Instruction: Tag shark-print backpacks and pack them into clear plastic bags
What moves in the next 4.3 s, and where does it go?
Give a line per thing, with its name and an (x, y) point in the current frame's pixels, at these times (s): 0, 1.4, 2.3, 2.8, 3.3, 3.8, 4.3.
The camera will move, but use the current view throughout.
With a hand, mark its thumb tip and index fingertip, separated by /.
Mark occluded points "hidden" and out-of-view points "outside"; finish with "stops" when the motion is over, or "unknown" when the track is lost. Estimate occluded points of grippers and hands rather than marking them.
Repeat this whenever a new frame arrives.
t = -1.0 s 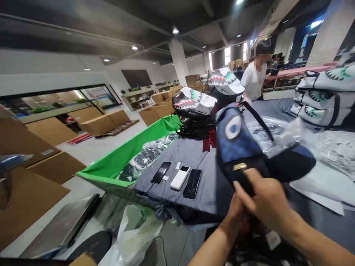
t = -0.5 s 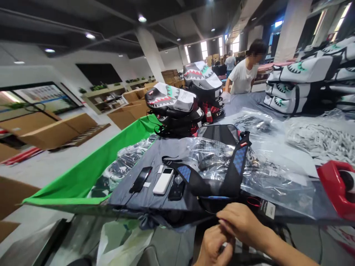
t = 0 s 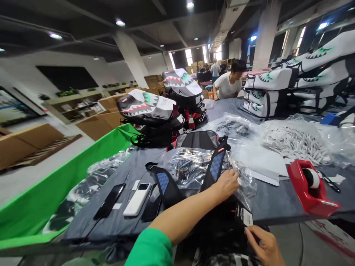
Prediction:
clear plastic bag: (208, 168) (198, 156) stops
translucent white wrapping sheet: (261, 171) (264, 174) (259, 220) (254, 241) (238, 230) (242, 250) (231, 257)
black and red hang tags: (246, 217) (230, 200) (221, 226) (221, 226) (223, 222) (225, 218) (206, 254)
left hand: (236, 188)/(233, 187) (223, 192)/(225, 202) (265, 228)/(250, 197) (245, 233)/(245, 239) (230, 220)/(231, 226) (225, 208)/(219, 199) (200, 219)/(203, 225)
right hand: (246, 232)/(245, 239) (260, 170)/(263, 174) (256, 203)/(260, 204) (274, 228)/(259, 209) (250, 247)/(242, 210) (253, 231)/(248, 231) (242, 231)/(239, 227)

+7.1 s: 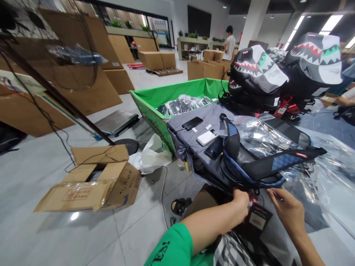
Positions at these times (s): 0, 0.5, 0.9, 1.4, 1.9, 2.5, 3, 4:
translucent white wrapping sheet: (266, 214) (265, 217) (249, 205) (251, 200) (250, 201) (252, 206) (267, 218) (252, 222)
black and red hang tags: hidden hidden hidden hidden hidden (252, 218) (263, 225) (251, 226)
right hand: (268, 192)/(267, 192) (265, 190)/(268, 190) (252, 189)/(251, 194) (255, 200)/(253, 196) (254, 192)/(253, 194) (257, 190)/(255, 196) (280, 203)/(277, 204) outside

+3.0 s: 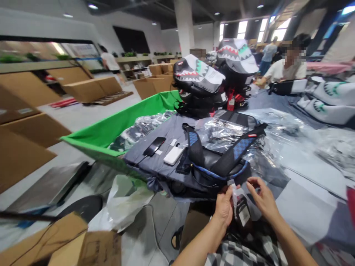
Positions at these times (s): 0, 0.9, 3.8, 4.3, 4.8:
blue checkered shark backpack: (223, 154) (223, 154) (224, 163) (229, 149) (225, 133)
clear plastic bag: (236, 139) (236, 139) (232, 150) hidden hidden
translucent white wrapping sheet: (244, 203) (238, 212) hidden hidden hidden
left hand: (232, 186)/(234, 185) (229, 189)/(233, 192) (193, 127)/(190, 133) (177, 88)/(178, 94) (198, 70)/(192, 74)
right hand: (248, 184)/(249, 185) outside (262, 158)/(257, 149) unknown

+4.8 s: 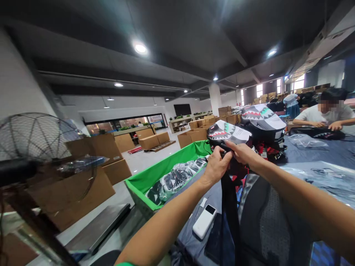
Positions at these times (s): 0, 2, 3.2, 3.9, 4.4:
blue checkered shark backpack: (266, 229) (284, 232) (292, 254) (287, 265) (271, 249)
left hand: (230, 153)/(225, 155) (263, 177)/(262, 179) (336, 238)/(328, 218) outside (254, 188)/(245, 180)
right hand: (224, 143)/(235, 155) (275, 240)/(271, 241) (336, 214)/(352, 215) (293, 185)/(300, 187) (281, 197)/(282, 188)

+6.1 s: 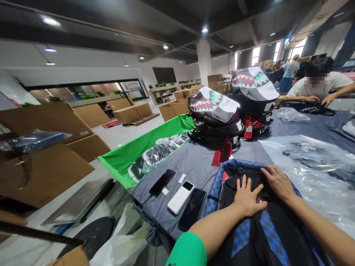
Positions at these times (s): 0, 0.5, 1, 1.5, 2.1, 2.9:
blue checkered shark backpack: (252, 222) (253, 207) (252, 202) (257, 237) (255, 226) (252, 236)
left hand: (270, 204)/(264, 185) (268, 202)/(263, 183) (266, 200)/(266, 178) (249, 183)/(252, 174) outside (261, 240)/(268, 222)

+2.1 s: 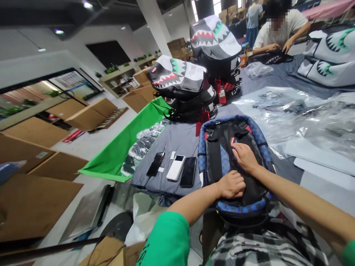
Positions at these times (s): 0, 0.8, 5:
blue checkered shark backpack: (234, 166) (233, 172) (240, 186)
clear plastic bag: (322, 122) (322, 122) (233, 161)
left hand: (243, 193)/(240, 189) (240, 173)/(243, 160) (197, 195)/(203, 203)
right hand: (232, 154)/(228, 151) (232, 193)/(236, 195) unknown

